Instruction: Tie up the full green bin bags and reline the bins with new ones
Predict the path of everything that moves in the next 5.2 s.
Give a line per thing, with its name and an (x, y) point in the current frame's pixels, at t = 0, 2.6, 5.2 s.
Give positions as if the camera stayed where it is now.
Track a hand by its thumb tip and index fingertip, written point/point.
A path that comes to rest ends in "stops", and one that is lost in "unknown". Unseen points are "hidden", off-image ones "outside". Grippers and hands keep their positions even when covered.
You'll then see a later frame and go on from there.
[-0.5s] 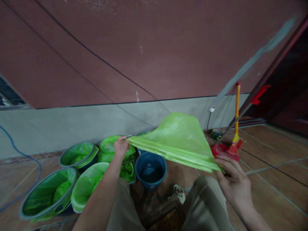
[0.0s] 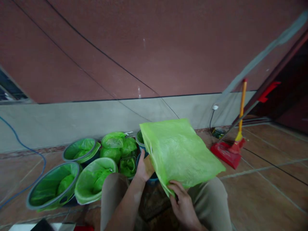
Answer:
green plastic bin bag: (179, 154) (161, 166) (147, 158)
left hand: (145, 150)/(158, 153) (121, 160)/(121, 149) (141, 152)/(140, 151)
right hand: (174, 196)/(167, 189) (202, 154)/(201, 148) unknown

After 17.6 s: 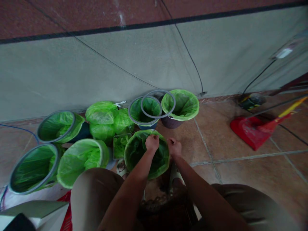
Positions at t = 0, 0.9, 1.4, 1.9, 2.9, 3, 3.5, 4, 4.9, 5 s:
green plastic bin bag: (147, 154) (149, 155) (152, 148) (150, 149) (152, 147) stops
blue plastic bucket: (147, 155) (149, 156) (152, 149) (150, 150) (152, 149) stops
left hand: (157, 136)/(157, 138) (147, 141)/(146, 139) (162, 139)/(159, 133) (159, 141)/(160, 142) (147, 139)/(146, 136) (149, 144)/(149, 140) (162, 171)/(163, 167) (160, 172)/(160, 159) (150, 171)/(150, 171) (149, 170)/(149, 171)
right hand: (169, 139)/(166, 140) (162, 140)/(161, 139) (173, 144)/(176, 142) (167, 137)/(168, 134) (171, 132)/(174, 129) (174, 134)/(175, 132) (171, 147)/(172, 144) unknown

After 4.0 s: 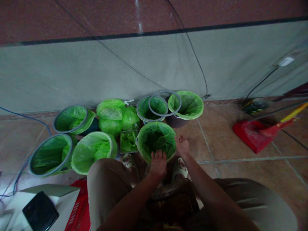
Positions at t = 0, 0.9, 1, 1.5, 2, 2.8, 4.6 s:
left hand: (165, 164)/(165, 154) (156, 163)/(156, 163) (155, 163)/(155, 163) (152, 158)/(153, 159) (158, 162)/(162, 156) (151, 156)/(155, 151) (165, 165)/(167, 162)

